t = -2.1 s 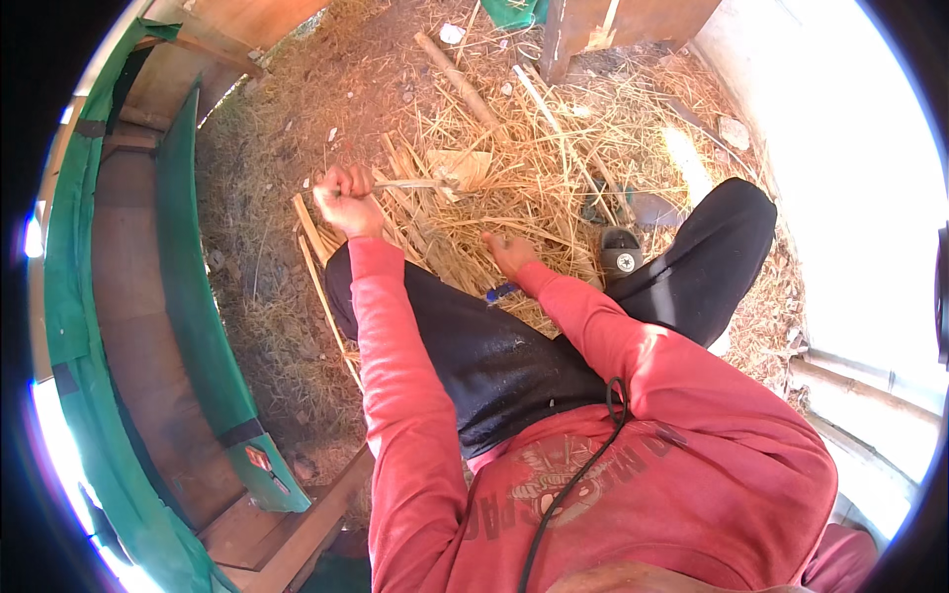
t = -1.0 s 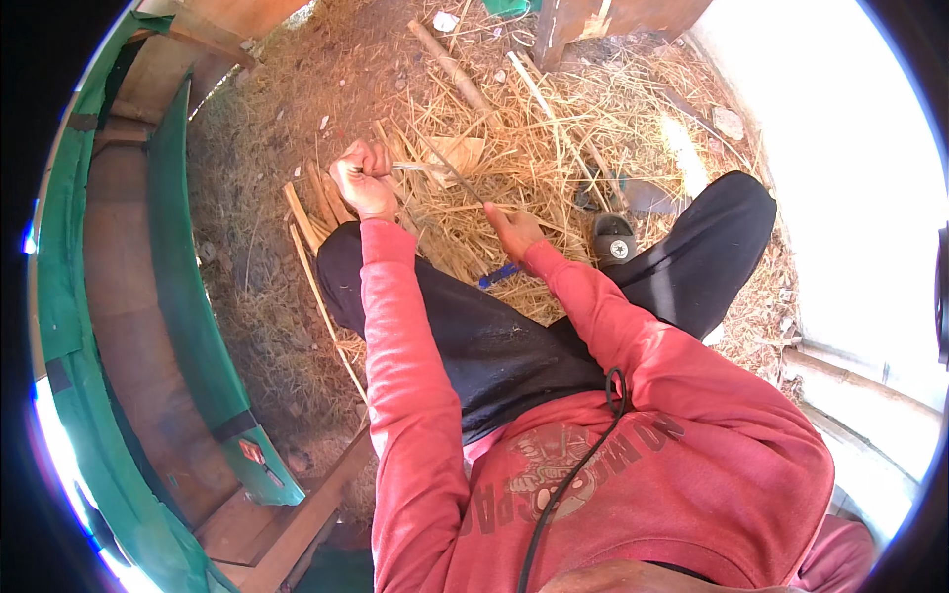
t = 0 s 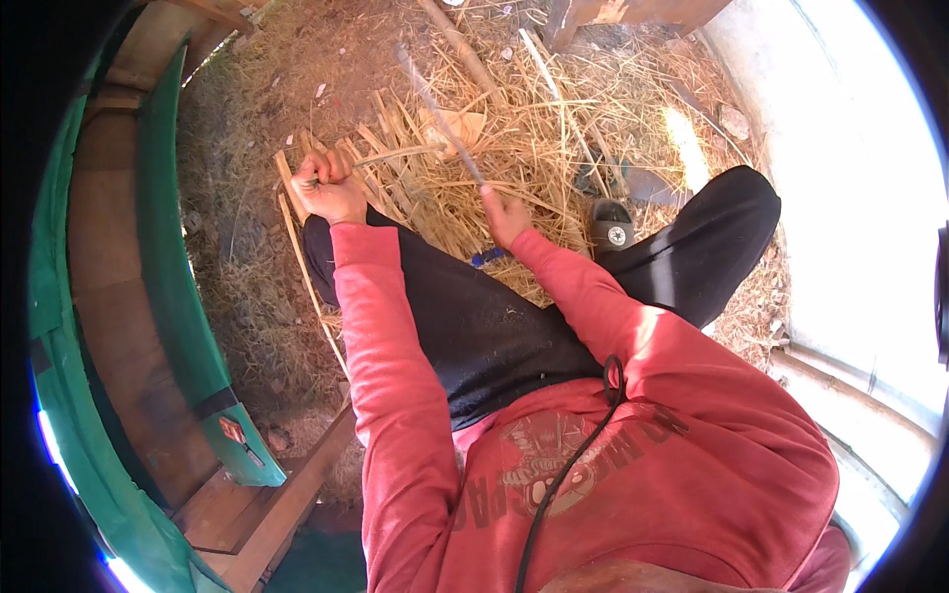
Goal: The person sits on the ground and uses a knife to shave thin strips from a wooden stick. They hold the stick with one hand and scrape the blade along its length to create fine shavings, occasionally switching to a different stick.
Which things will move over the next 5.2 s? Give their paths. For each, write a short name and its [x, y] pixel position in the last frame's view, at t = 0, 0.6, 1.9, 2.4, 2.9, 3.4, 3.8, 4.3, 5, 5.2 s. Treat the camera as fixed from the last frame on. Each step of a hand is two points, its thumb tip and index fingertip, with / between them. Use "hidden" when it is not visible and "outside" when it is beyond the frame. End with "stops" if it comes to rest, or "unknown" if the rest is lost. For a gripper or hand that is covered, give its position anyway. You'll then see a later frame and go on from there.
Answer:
pale wooden stick: [377, 157] [388, 142] [378, 136] [376, 145] [370, 151] [371, 148] stops
machete with wooden handle: [463, 153] [486, 157] [470, 144] [454, 138] [459, 115] [455, 104] [482, 172] [488, 187] [480, 165] [475, 94]
left hand: [307, 165]/[320, 183] [324, 144]/[339, 162] [302, 141]/[320, 160] [307, 151]/[324, 170] stops
right hand: [483, 191]/[490, 215] [481, 196]/[500, 191] [491, 202]/[504, 211] [480, 197]/[488, 200] [472, 181]/[478, 188] [473, 187]/[483, 190] [503, 210]/[512, 215] [498, 218]/[510, 221] [493, 205]/[501, 207] [474, 182]/[481, 186]

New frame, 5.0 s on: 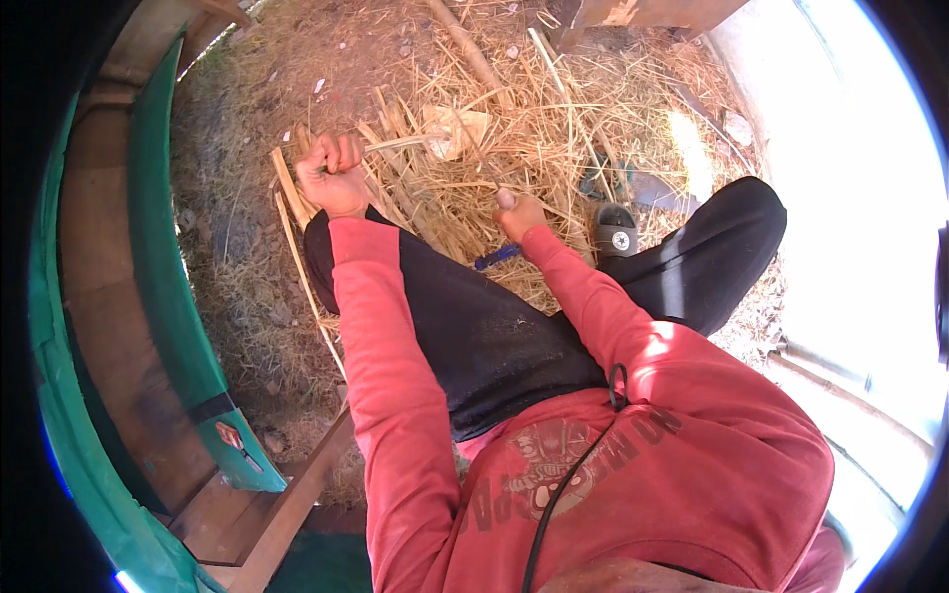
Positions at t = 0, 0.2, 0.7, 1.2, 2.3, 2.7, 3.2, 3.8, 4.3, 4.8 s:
pale wooden stick: [383, 145] [381, 145] [378, 148] [369, 154] [384, 149] [380, 146] [384, 141] [415, 128] [411, 118] [406, 110]
machete with wooden handle: [486, 168] [486, 96] [469, 139] [475, 165] [485, 173] [486, 197] [467, 131] [484, 125] [494, 185] [492, 120]
left hand: [315, 153]/[328, 168] [314, 155]/[327, 168] [307, 154]/[324, 171] [298, 160]/[316, 178] [305, 146]/[329, 164] [303, 133]/[334, 151] [325, 117]/[356, 145] [395, 81]/[395, 125] [397, 70]/[408, 104] [354, 63]/[369, 103]
right hand: [499, 209]/[507, 211] [483, 187]/[489, 191] [489, 205]/[493, 205] [488, 216]/[498, 217] [503, 221]/[512, 220] [500, 240]/[510, 240] [484, 218]/[494, 218] [488, 219]/[494, 221] [508, 225]/[516, 225] [506, 198]/[523, 189]

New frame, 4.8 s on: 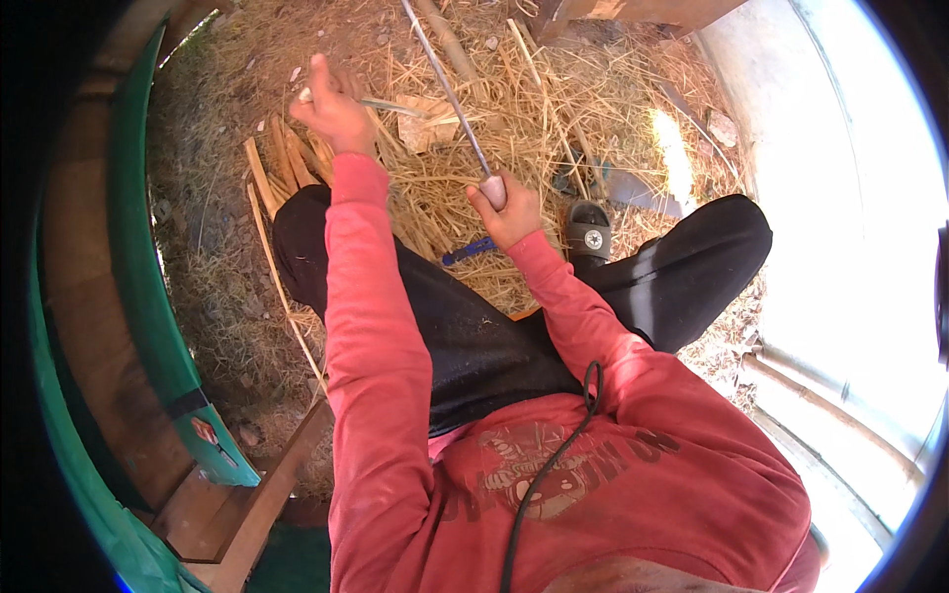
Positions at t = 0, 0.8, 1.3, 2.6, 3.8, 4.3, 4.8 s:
pale wooden stick: [368, 102] [334, 128] [333, 147] [338, 134] [333, 134] [339, 136] [326, 148]
machete with wooden handle: [460, 111] [454, 169] [460, 186] [447, 154] [459, 183] [458, 176] [454, 184]
left hand: [316, 54]/[329, 96] [274, 101]/[281, 135] [266, 134]/[276, 158] [276, 130]/[281, 156] [281, 115]/[292, 130] [281, 118]/[292, 127] [257, 148]/[273, 156]
right hand: [471, 193]/[490, 183] [477, 214]/[492, 216] [475, 221]/[486, 224] [465, 208]/[477, 212] [471, 225]/[477, 221] [477, 221]/[488, 221] [469, 221]/[483, 220]

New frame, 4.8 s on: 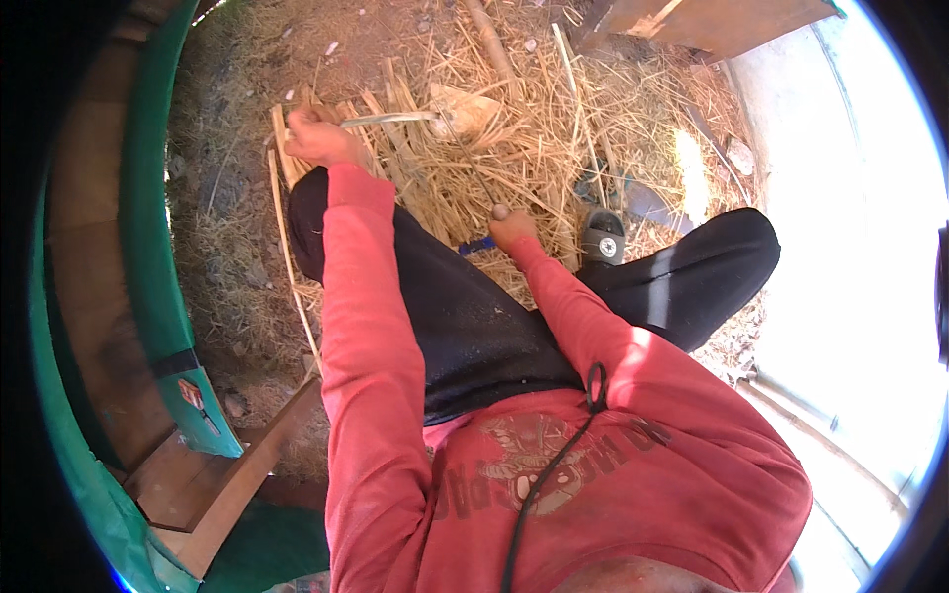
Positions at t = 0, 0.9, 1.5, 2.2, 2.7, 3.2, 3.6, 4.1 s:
pale wooden stick: [366, 120] [391, 99] [392, 100] [370, 116] [397, 94] [416, 117] [413, 90] [406, 102]
machete with wooden handle: [480, 178] [486, 124] [482, 185] [482, 172] [503, 101] [470, 180] [501, 116] [489, 167]
left hand: [297, 109]/[312, 119] [343, 68]/[356, 84] [342, 67]/[355, 73] [312, 97]/[321, 108] [369, 67]/[354, 84] [396, 82]/[391, 98] [380, 55]/[377, 77] [349, 66]/[344, 90]
right hand: [490, 215]/[504, 217] [490, 202]/[501, 211] [492, 220]/[498, 223] [493, 220]/[491, 209] [496, 176]/[514, 175] [481, 217]/[496, 229] [500, 177]/[506, 191] [494, 196]/[504, 217]

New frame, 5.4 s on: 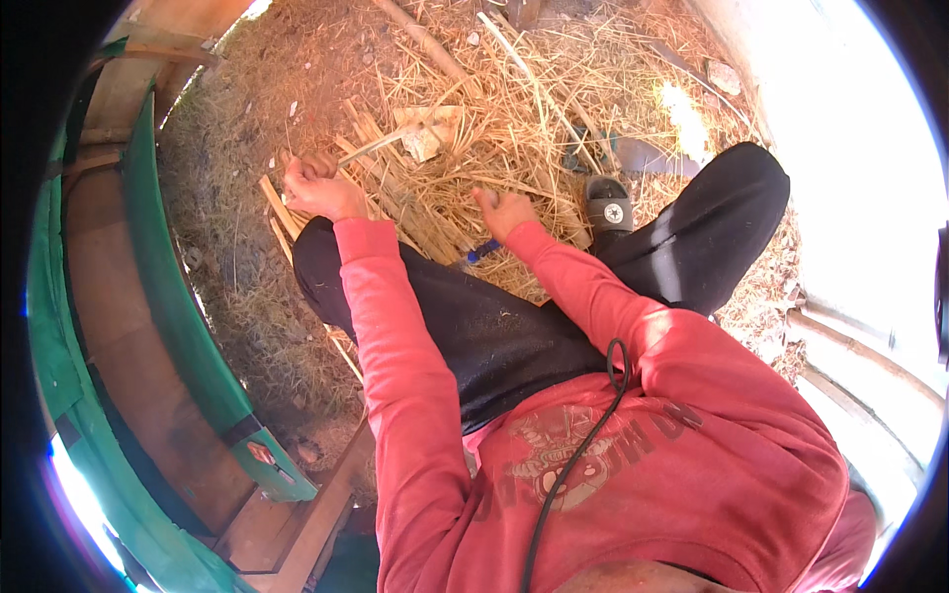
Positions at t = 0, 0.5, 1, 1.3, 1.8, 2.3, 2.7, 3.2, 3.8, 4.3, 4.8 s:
pale wooden stick: [371, 145] [381, 130] [368, 149] [366, 169] [444, 185] [373, 240] [353, 207] [381, 233] [393, 235] [422, 284] [390, 315]
machete with wooden handle: [472, 175] [481, 163] [473, 173] [488, 154] [479, 164] stops
blue-handled knife: [482, 251] [482, 251] [482, 251] [482, 251] [487, 250] [491, 250] [487, 249] [468, 128] [453, 160] [449, 237] outside
left hand: [294, 159]/[309, 181] [338, 128]/[336, 151] [302, 173]/[310, 192] [334, 223]/[355, 243] [505, 303]/[436, 251] [447, 284]/[434, 273] [435, 284]/[409, 259] [421, 292]/[436, 283] [420, 297]/[450, 291] [415, 317]/[459, 337] [388, 343]/[425, 362]
right hand: [472, 191]/[496, 213] [488, 187]/[512, 215] [480, 193]/[500, 206] [476, 156]/[475, 164] [438, 180]/[403, 210] [512, 248]/[507, 231] [504, 238]/[497, 226] [492, 145]/[486, 116] [494, 169]/[462, 142] [478, 231]/[436, 221] outside

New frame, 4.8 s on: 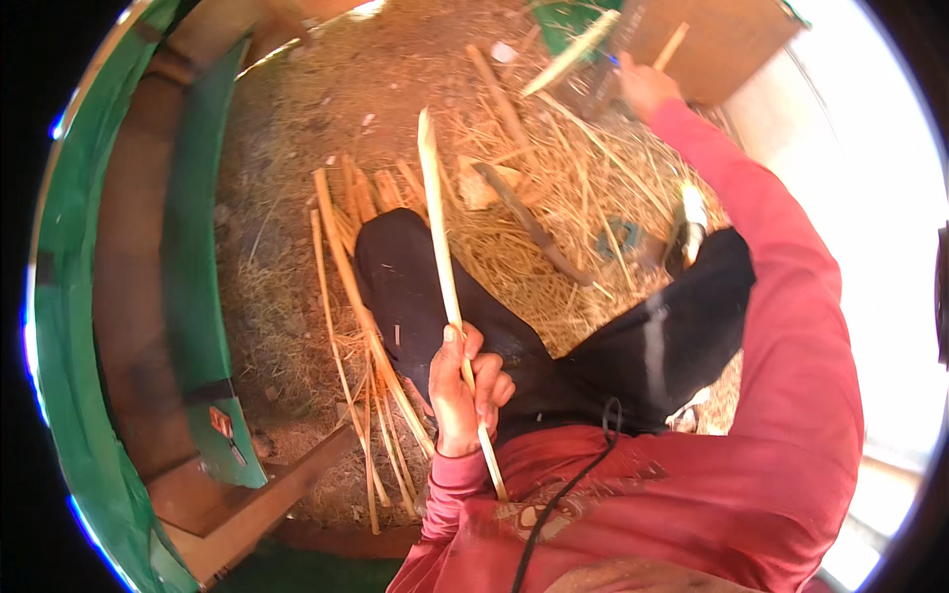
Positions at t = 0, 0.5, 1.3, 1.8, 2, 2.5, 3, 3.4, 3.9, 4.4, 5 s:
pale wooden stick: [452, 304] [488, 269] [492, 274] [491, 285] [490, 284] [492, 276] [477, 281] [484, 288] [500, 292] [503, 289] [482, 284]
blue-handled knife: [614, 62] [512, 272] [511, 253] [520, 189] [510, 260] [537, 127] [493, 215] [565, 91] [527, 136] [523, 147] [505, 218]
left hand: [441, 328]/[469, 354] [470, 300]/[494, 334] [480, 308]/[509, 339] [479, 301]/[501, 329] [476, 307]/[499, 337] [490, 297]/[513, 314] [471, 302]/[498, 322] [476, 300]/[501, 321] [492, 302]/[514, 330] [501, 297]/[520, 323] [465, 301]/[489, 332]
right hand: [612, 70]/[625, 73] [525, 282]/[535, 253] [521, 270]/[527, 235] [529, 215]/[543, 191] [525, 275]/[535, 245] [538, 149]/[555, 137] [499, 228]/[524, 201] [562, 109]/[576, 107] [533, 151]/[538, 137] [536, 161]/[545, 148] [516, 233]/[527, 214]

